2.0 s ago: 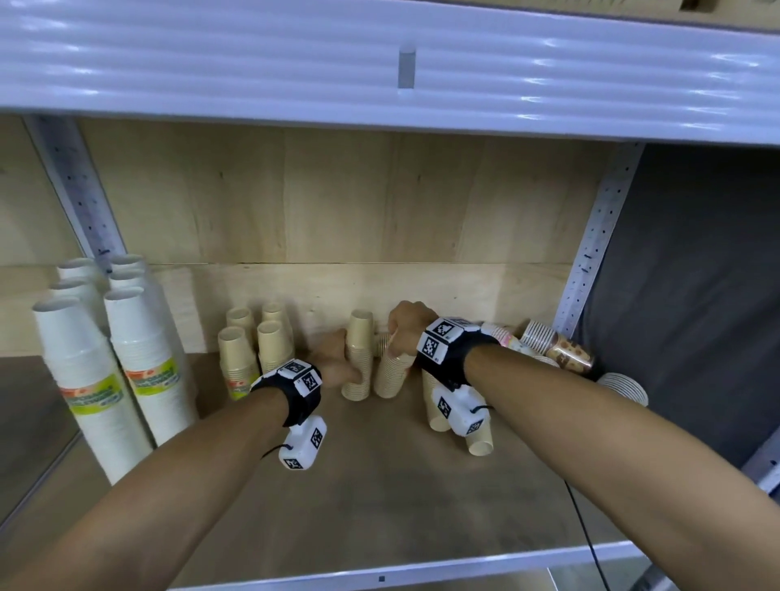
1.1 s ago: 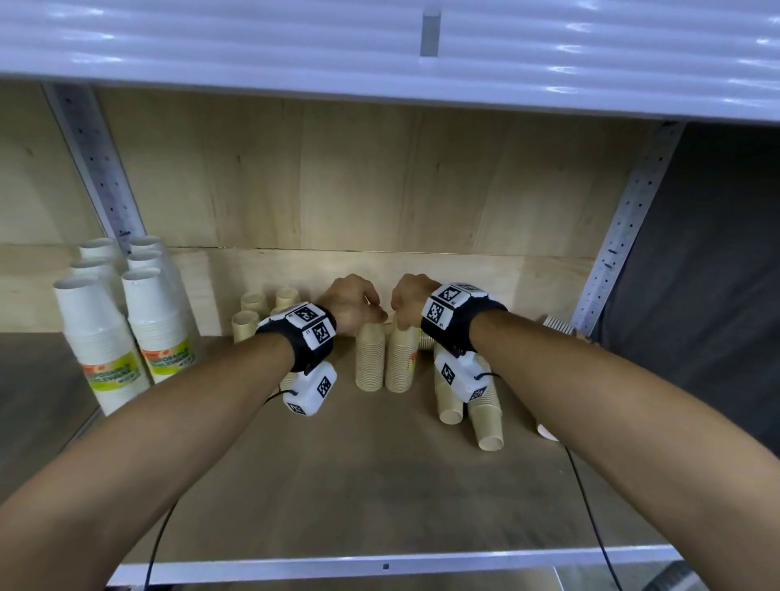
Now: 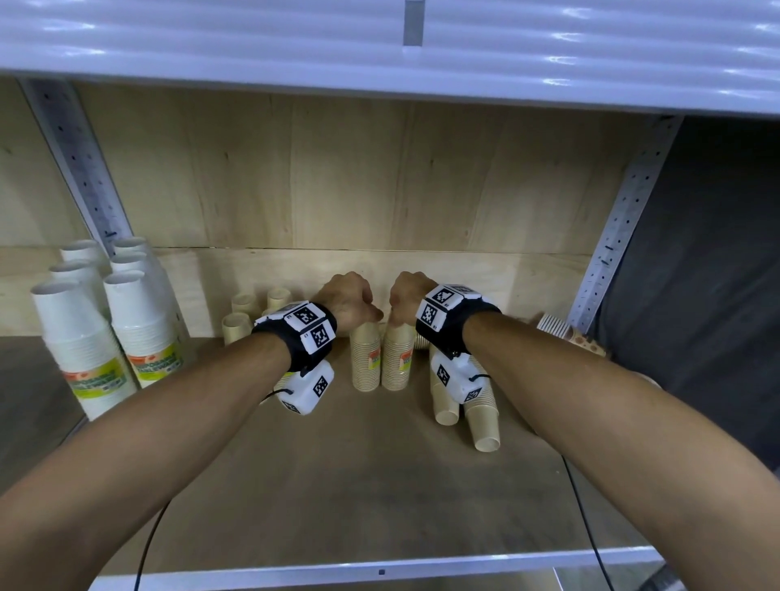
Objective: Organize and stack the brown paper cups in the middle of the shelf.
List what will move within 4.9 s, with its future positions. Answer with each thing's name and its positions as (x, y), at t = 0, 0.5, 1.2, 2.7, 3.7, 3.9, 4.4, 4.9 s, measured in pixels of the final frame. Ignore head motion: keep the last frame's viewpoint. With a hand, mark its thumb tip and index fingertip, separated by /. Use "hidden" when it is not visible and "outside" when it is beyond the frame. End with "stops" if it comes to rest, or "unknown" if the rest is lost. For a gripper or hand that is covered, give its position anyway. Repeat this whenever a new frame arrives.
stack of brown paper cups: (366, 356) (365, 355) (367, 353) (217, 426) (239, 424) stops
stack of brown paper cups: (397, 356) (395, 355) (397, 353) (235, 445) (286, 385) stops
stack of brown paper cups: (444, 396) (444, 396) (444, 396) (444, 396) (444, 396) (444, 396) (444, 396) (450, 381)
stack of brown paper cups: (483, 418) (483, 418) (483, 418) (483, 418) (483, 418) (483, 418) (483, 418) (482, 399)
left hand: (382, 311)/(371, 300) (375, 314)/(381, 302) (373, 316)/(380, 303) (252, 352)/(254, 345) (344, 302)/(343, 293) (385, 313)/(383, 301) (456, 379)/(444, 345) (471, 415)/(447, 365)
right hand: (396, 311)/(401, 305) (395, 322)/(404, 312) (394, 326)/(395, 310) (275, 360)/(278, 345) (362, 344)/(361, 314) (409, 348)/(412, 321) (475, 397)/(491, 362) (460, 427)/(490, 390)

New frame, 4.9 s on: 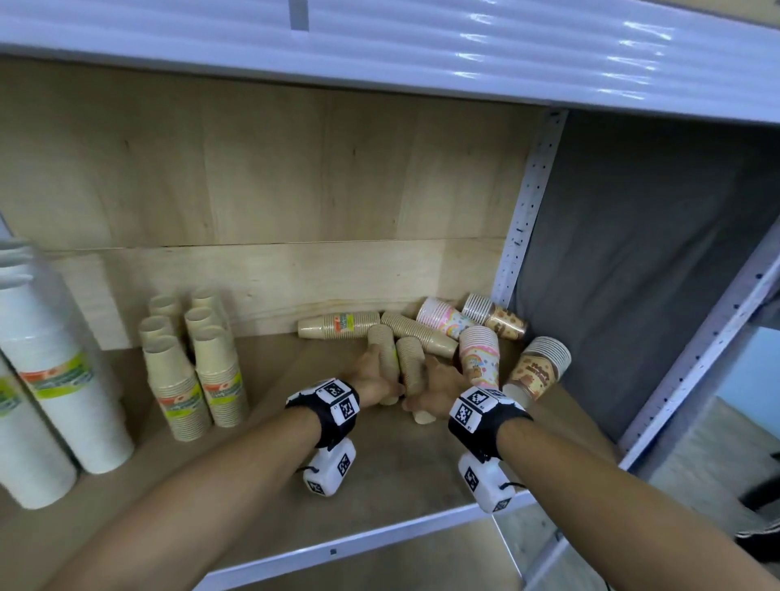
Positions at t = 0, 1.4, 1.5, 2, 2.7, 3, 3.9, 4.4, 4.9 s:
stack of brown paper cups: (384, 359) (353, 352) (353, 351) (354, 353) (306, 373) (239, 405) (157, 438) (148, 382) (148, 382)
stack of brown paper cups: (414, 372) (387, 353) (386, 352) (385, 353) (357, 368) (297, 404) (197, 430) (219, 428) (219, 428)
left hand: (409, 392)/(385, 349) (366, 309)/(366, 296) (367, 308)/(368, 295) (369, 311)/(367, 299) (314, 330)/(312, 322) (249, 355)/(239, 345) (162, 386)/(165, 373) (186, 334)/(192, 317) (309, 301)/(311, 283)
right hand: (400, 405)/(426, 367) (388, 313)/(394, 308) (389, 311)/(390, 307) (379, 310)/(391, 302) (341, 323)/(348, 312) (279, 358)/(290, 339) (187, 383)/(178, 360) (208, 341)/(214, 320) (325, 304)/(334, 287)

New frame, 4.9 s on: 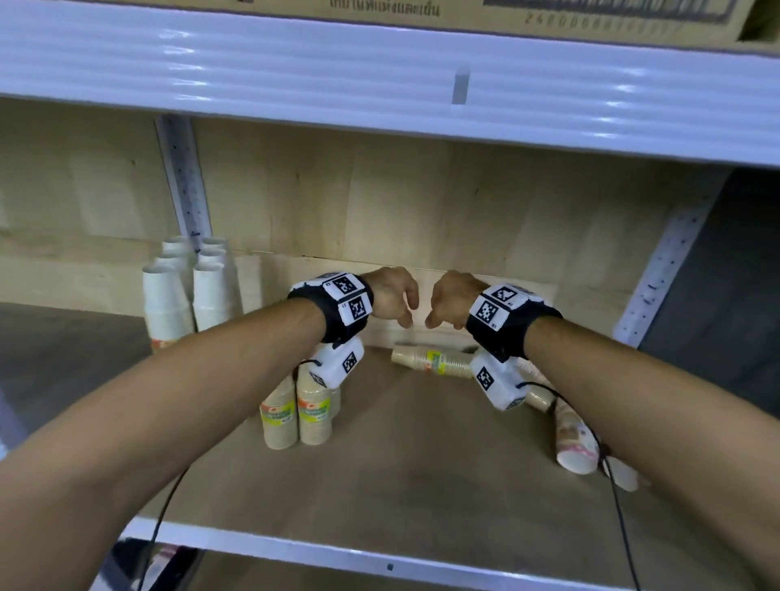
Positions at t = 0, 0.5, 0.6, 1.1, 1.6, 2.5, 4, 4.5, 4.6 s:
stack of brown paper cups: (433, 361) (433, 361) (433, 361) (450, 349) (448, 351) (455, 347) (453, 356) stops
stack of brown paper cups: (534, 390) (534, 390) (534, 390) (505, 356) (506, 368) (497, 353) (480, 362) stops
left hand: (412, 321)/(416, 305) (435, 348)/(440, 317) (434, 355)/(438, 324) (434, 368)/(428, 339) (425, 376)/(426, 345) (443, 341)/(447, 324) (458, 326)/(467, 318) stops
right hand: (425, 326)/(436, 312) (494, 361)/(513, 346) (492, 370)/(510, 351) (498, 385)/(510, 352) (501, 399)/(520, 374) (507, 354)/(513, 346) (477, 341)/(474, 315) (477, 341)/(476, 325) (474, 340)/(478, 326)

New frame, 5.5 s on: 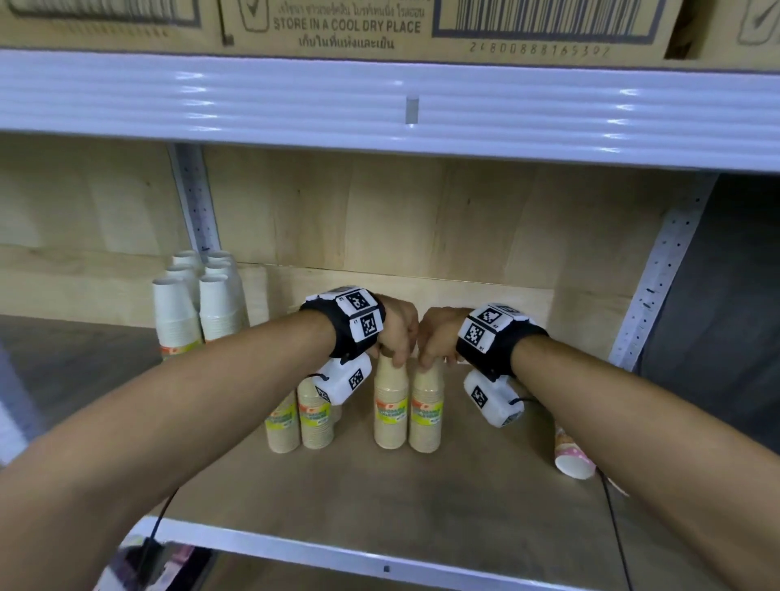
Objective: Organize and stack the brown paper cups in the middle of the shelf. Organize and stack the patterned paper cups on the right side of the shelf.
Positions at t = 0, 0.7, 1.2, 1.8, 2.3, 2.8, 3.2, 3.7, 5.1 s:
stack of brown paper cups: (391, 402) (263, 441) (251, 452) (271, 449) stops
stack of brown paper cups: (427, 406) (311, 443) (298, 446) (315, 415) stops
stack of pink patterned cups: (573, 453) (573, 453) (573, 453) (573, 453) (573, 453) (573, 453) (582, 420) (575, 412) (448, 389)
stack of brown patterned cups: (624, 470) (624, 470) (624, 470) (624, 470) (624, 470) (624, 470) (627, 450) (632, 444) (512, 395)
left hand: (397, 363)/(404, 354) (274, 384)/(278, 369) (263, 401)/(276, 391) (337, 332)/(345, 319) (518, 349)/(509, 329) (602, 433)/(571, 391) (594, 446)/(578, 390) (579, 454)/(568, 389) (462, 375)/(458, 360)
right hand: (420, 367)/(427, 359) (309, 398)/(320, 380) (288, 406)/(310, 388) (365, 350)/(373, 330) (548, 383)/(547, 354) (627, 456)/(634, 421) (624, 480)/(615, 437) (607, 471)/(598, 437) (509, 383)/(509, 359)

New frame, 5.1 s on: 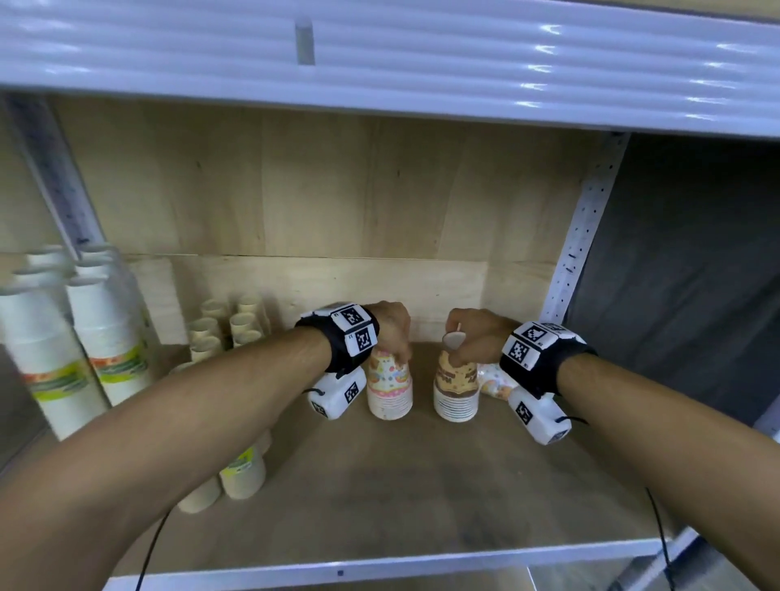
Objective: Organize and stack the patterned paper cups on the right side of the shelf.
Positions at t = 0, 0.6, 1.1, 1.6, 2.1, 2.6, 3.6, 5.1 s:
stack of pink patterned cups: (390, 383) (316, 397) (305, 406) (335, 394) stops
stack of brown patterned cups: (456, 379) (369, 382) (352, 391) (371, 381) stops
stack of pink patterned cups: (496, 381) (496, 381) (496, 381) (496, 381) (547, 475) (546, 474) (475, 377) (493, 351)
stack of brown patterned cups: (539, 345) (539, 345) (539, 345) (539, 345) (539, 420) (538, 416) (504, 387) (490, 372)
left hand: (404, 360)/(399, 344) (331, 370)/(329, 352) (324, 375)/(322, 360) (505, 386)/(491, 356) (537, 494)/(517, 455) (528, 501)/(518, 457) (464, 401)/(451, 356) (464, 335)/(460, 320)
right hand: (451, 361)/(449, 336) (369, 362)/(366, 337) (353, 379)/(353, 345) (509, 380)/(503, 351) (553, 428)/(545, 398) (553, 435)/(540, 401) (511, 383)/(504, 353) (490, 342)/(498, 338)

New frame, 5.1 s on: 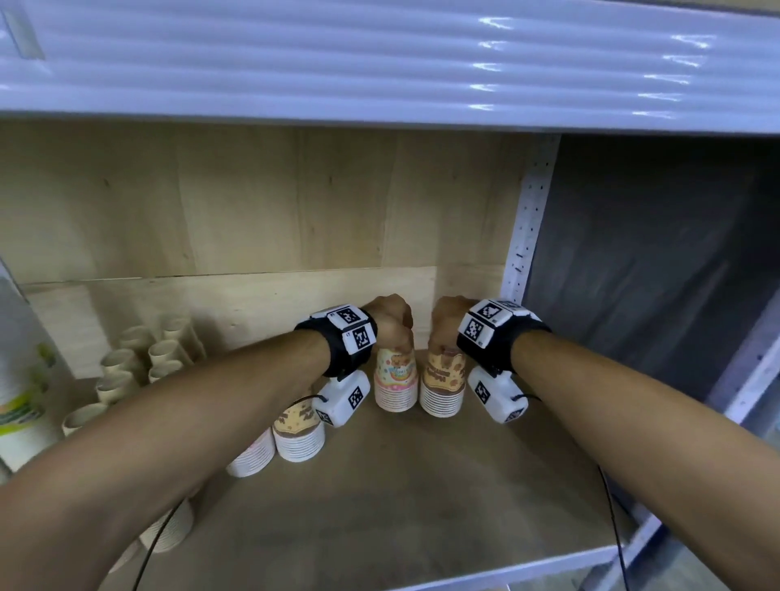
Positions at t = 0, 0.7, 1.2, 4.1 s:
stack of pink patterned cups: (252, 455) (252, 455) (252, 455) (378, 374)
stack of brown patterned cups: (299, 428) (299, 428) (299, 428) (423, 369)
stack of pink patterned cups: (396, 378) (393, 337) (393, 341) (393, 345)
stack of brown patterned cups: (444, 381) (431, 334) (431, 333) hidden
left hand: (408, 347)/(405, 331) (397, 314)/(396, 301) (397, 317)/(398, 302) (376, 336)/(380, 319)
right hand: (435, 352)/(445, 347) (422, 319)/(414, 314) (422, 309)/(413, 303) (413, 336)/(405, 328)

